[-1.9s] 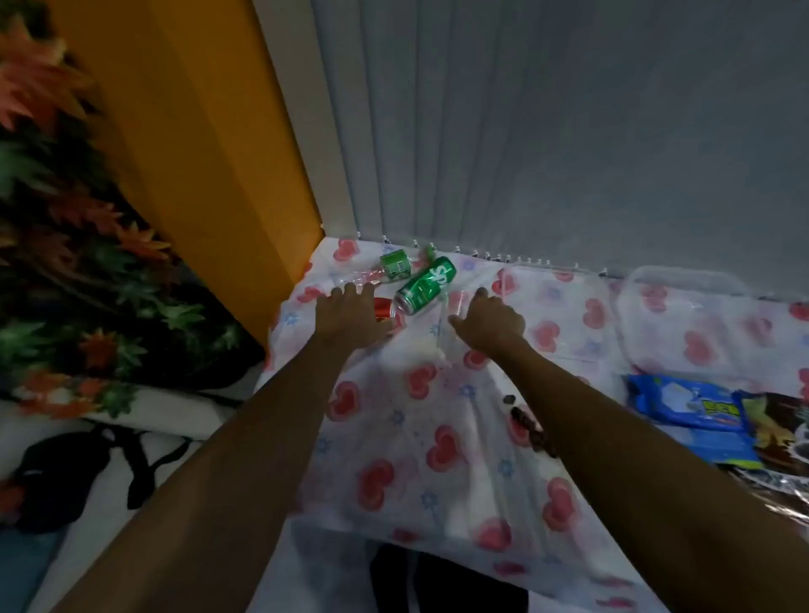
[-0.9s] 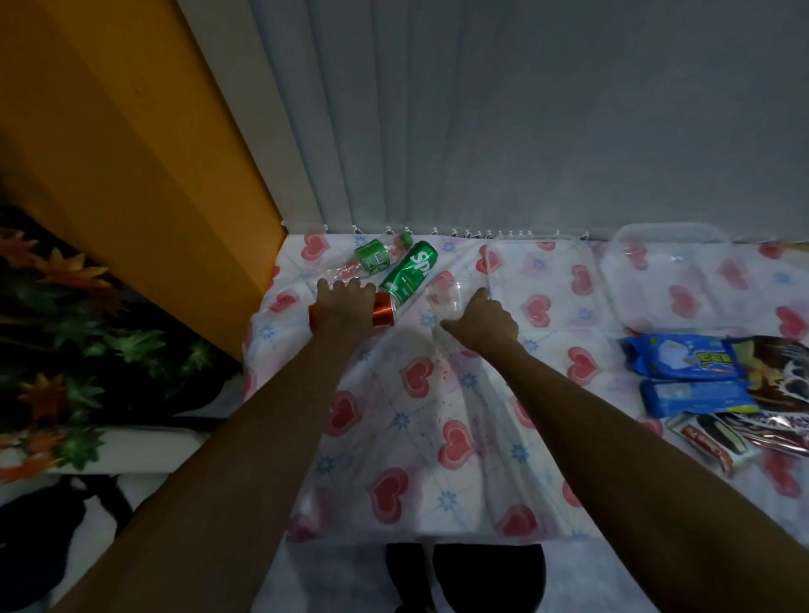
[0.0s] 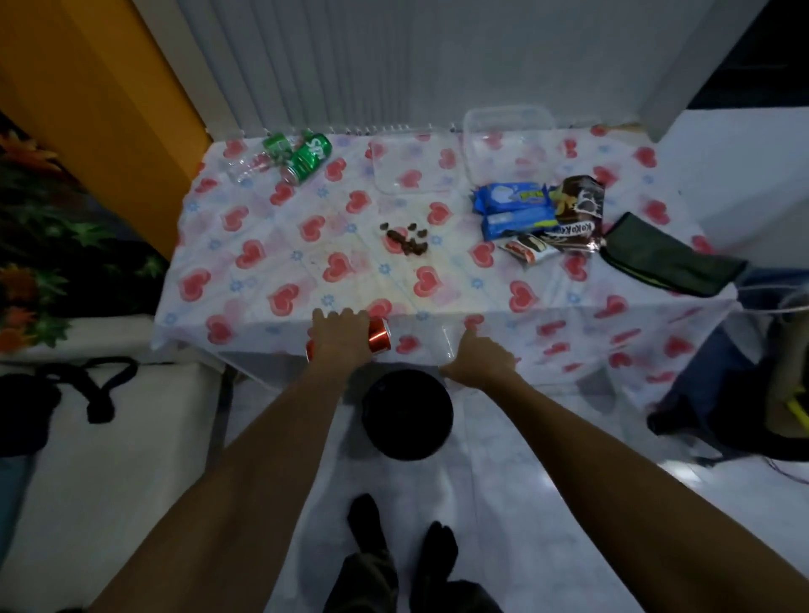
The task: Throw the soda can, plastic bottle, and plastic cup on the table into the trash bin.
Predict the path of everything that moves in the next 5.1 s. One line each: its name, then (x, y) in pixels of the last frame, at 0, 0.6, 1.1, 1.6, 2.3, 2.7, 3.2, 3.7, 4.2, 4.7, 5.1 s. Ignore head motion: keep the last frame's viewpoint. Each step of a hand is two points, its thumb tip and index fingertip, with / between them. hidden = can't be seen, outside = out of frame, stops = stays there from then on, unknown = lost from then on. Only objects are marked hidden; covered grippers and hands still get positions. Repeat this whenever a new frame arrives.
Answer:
red soda can: (351, 339) (382, 421) (395, 417) (403, 403) stops
clear plastic cup: (447, 345) (430, 409) (426, 413) hidden hidden hidden hidden hidden hidden hidden hidden
green Sprite can: (306, 158) (306, 158) (306, 158) (306, 158) (306, 158) (306, 158) (306, 158) (300, 157) (311, 148) (340, 178) (387, 241)
clear plastic bottle with green cap: (265, 154) (265, 154) (265, 154) (265, 154) (265, 154) (265, 154) (265, 154) (275, 145) (275, 145) (288, 177) (330, 242)
left hand: (372, 355)/(358, 327) (396, 427)/(385, 403) (399, 417)/(386, 389) (397, 343)/(378, 326) (317, 178)/(281, 154) (281, 145)/(257, 130) (275, 149)/(261, 135) (273, 154)/(264, 129) (255, 166)/(260, 146) (278, 197)/(266, 154) (338, 282)/(307, 232)
right hand: (437, 369)/(469, 336) (424, 428)/(448, 406) (427, 419)/(447, 407) (417, 349)/(437, 336) (333, 169)/(354, 153) (298, 143)/(315, 135) (305, 158)/(304, 127) (300, 162)/(289, 142) (315, 154)/(303, 126) (348, 190)/(342, 150) (397, 262)/(396, 216)

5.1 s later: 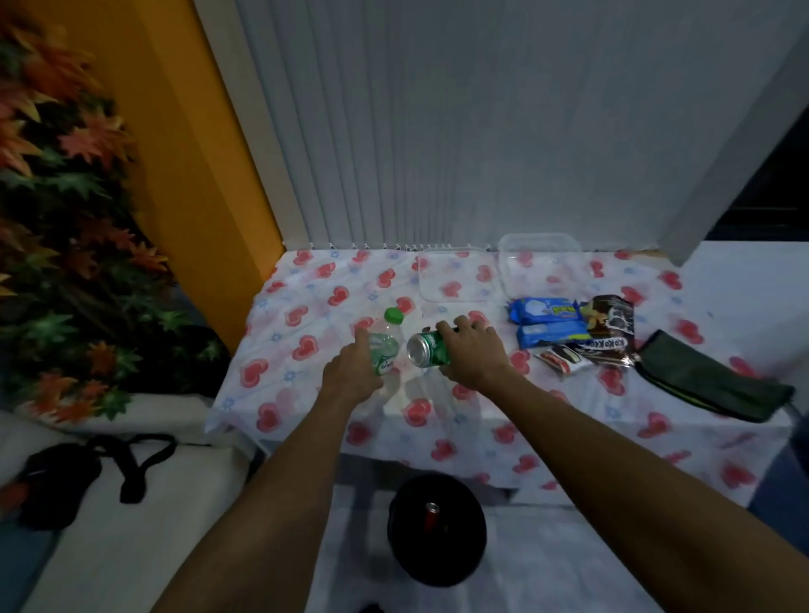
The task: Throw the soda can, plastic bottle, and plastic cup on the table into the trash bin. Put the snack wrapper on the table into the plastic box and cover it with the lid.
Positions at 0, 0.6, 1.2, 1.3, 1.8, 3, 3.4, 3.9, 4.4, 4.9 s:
green Sprite can: (434, 348) (451, 473) (451, 538) (450, 543) (450, 548) (453, 515) stops
clear plastic bottle with green cap: (382, 345) (415, 470) (423, 526) (423, 531) (423, 540) (438, 541) stops
left hand: (388, 382)/(365, 336) (416, 494)/(407, 461) (435, 541)/(421, 510) (436, 545)/(422, 515) (434, 552)/(423, 521) (439, 536)/(431, 505) (464, 480)/(456, 453) (475, 418)/(463, 378) (504, 369)/(492, 320) (520, 330)/(507, 291)
right hand: (442, 368)/(443, 328) (450, 497)/(465, 464) (441, 556)/(456, 527) (442, 558)/(457, 531) (442, 561)/(456, 533) (456, 551)/(472, 518) (478, 501)/(492, 475) (494, 435)/(514, 396) (529, 402)/(553, 357) (570, 364)/(588, 328)

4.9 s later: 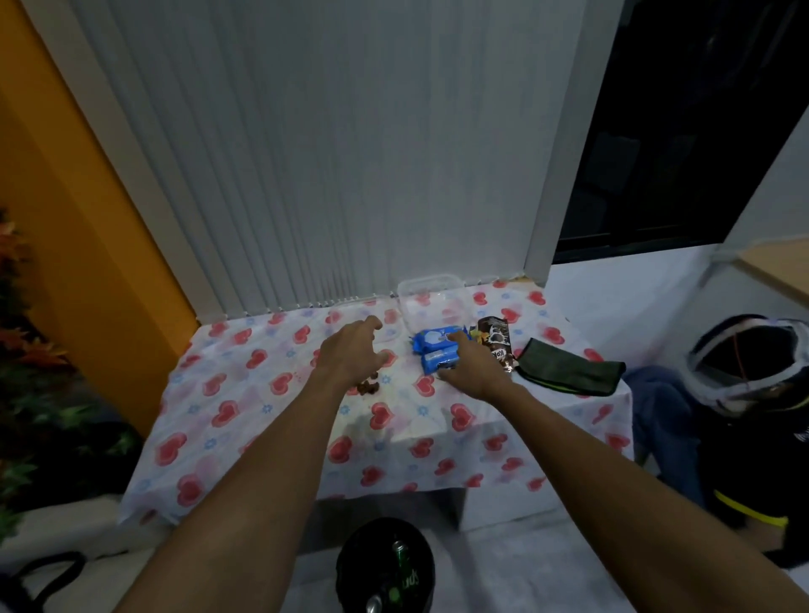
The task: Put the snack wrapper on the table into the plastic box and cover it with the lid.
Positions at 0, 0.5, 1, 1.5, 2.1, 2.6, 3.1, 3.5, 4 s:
blue snack packs: (439, 348) (439, 348) (439, 348) (439, 348) (447, 349) (445, 350) (451, 334) (447, 290) (442, 302)
left hand: (392, 351)/(380, 323) (423, 337)/(412, 320) (439, 338)/(429, 323) (446, 342)/(436, 329) (451, 347)/(432, 329) (444, 366)/(432, 334) (449, 351)/(433, 320) (444, 309)/(430, 280) (442, 316)/(428, 297)
right hand: (438, 372)/(450, 342) (471, 349)/(475, 330) (478, 346)/(481, 330) (474, 329)/(480, 321) (460, 329)/(467, 323) (455, 341)/(463, 333) (461, 328)/(467, 317) (457, 285)/(463, 274) (449, 292)/(454, 290)

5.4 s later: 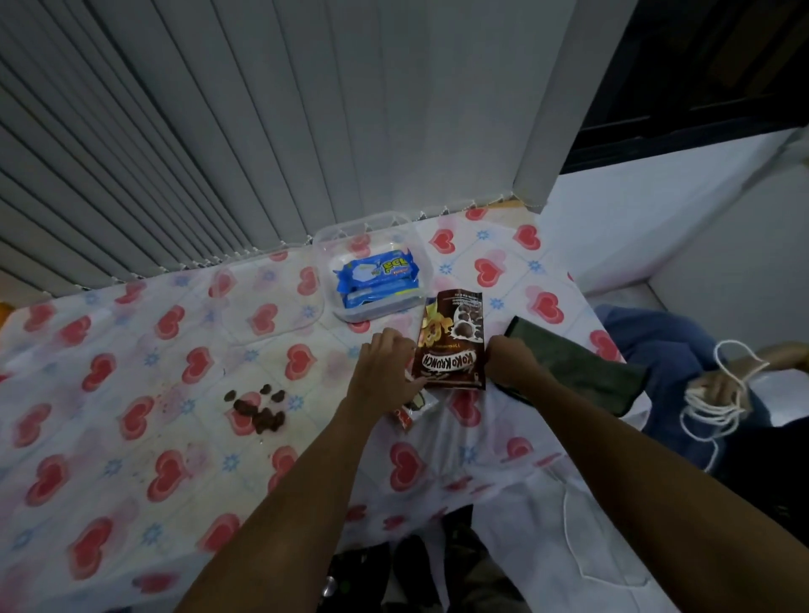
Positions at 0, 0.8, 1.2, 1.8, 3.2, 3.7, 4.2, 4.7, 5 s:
small white and red snack packet: (415, 407) (409, 404) (402, 380) (359, 251) (353, 245) (351, 254) stops
small silvery white snack packet: hidden (468, 349) (497, 324) (417, 243) (380, 246) stops
brown Koko Krunch pouch: (451, 339) (451, 339) (451, 339) (451, 339) (451, 339) (451, 339) (432, 357) (422, 346) (391, 297)
left hand: (425, 382)/(408, 356) (417, 424)/(403, 372) (411, 385)/(404, 361) (357, 258)/(347, 249) (363, 276)/(357, 260) (383, 329)/(375, 313) (398, 383)/(380, 365) (377, 368)/(361, 361) (341, 302)/(317, 289)
right hand: (488, 366)/(494, 364) (458, 341)/(478, 347) (502, 315)/(517, 311) (422, 247)/(428, 230) (399, 250)/(401, 238) (446, 299)/(457, 283) (455, 322)/(467, 316) (445, 310)/(459, 307) (426, 265)/(438, 269)

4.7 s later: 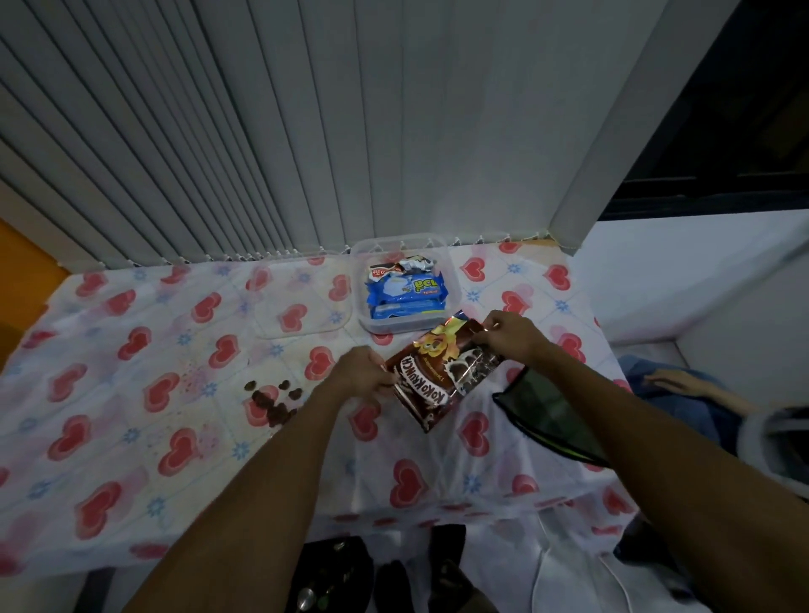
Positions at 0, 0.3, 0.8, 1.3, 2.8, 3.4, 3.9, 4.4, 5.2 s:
brown Koko Krunch pouch: (442, 368) (419, 317) (411, 287) (414, 286) (413, 280) stops
clear plastic lid: (301, 301) (301, 301) (301, 301) (301, 301) (301, 297) (264, 277) (317, 227) (407, 271) (403, 279)
left hand: (396, 382)/(381, 373) (371, 313)/(351, 297) (401, 307)/(383, 281) (396, 310)/(392, 280) (263, 332)/(262, 330) (217, 286)/(219, 275) (266, 222)/(256, 204) (354, 222)/(347, 211) (365, 256)/(349, 250)
right hand: (470, 336)/(484, 335) (457, 290)/(468, 296) (441, 283)/(456, 285) (438, 286)/(441, 267) (330, 329)/(325, 316) (309, 267)/(302, 258) (369, 192)/(366, 193) (457, 241)/(466, 220) (452, 252)/(454, 252)

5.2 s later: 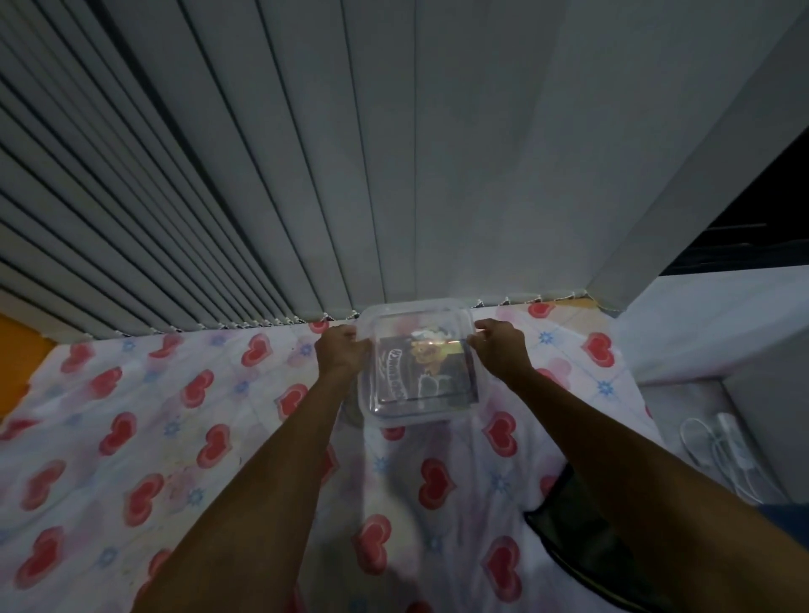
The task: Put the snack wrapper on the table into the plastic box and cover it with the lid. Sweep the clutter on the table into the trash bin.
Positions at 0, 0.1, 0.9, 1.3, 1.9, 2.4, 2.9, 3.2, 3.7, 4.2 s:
clear plastic lid: (417, 360) (417, 360) (417, 364) (422, 363) (421, 361) (433, 345) stops
left hand: (372, 340)/(354, 329) (370, 344)/(352, 333) (373, 345)/(358, 314) (382, 339)/(366, 316) (373, 345)/(360, 325) (384, 330)/(377, 310) (402, 333)/(378, 317) (413, 396)/(388, 377) (338, 558)/(299, 523) outside
right hand: (474, 336)/(476, 332) (471, 333)/(473, 328) (469, 337)/(466, 305) (468, 337)/(469, 318) (468, 362)/(482, 356) (484, 338)/(491, 347) (485, 339)/(503, 331) (487, 388)/(505, 359) (405, 538)/(412, 487) outside

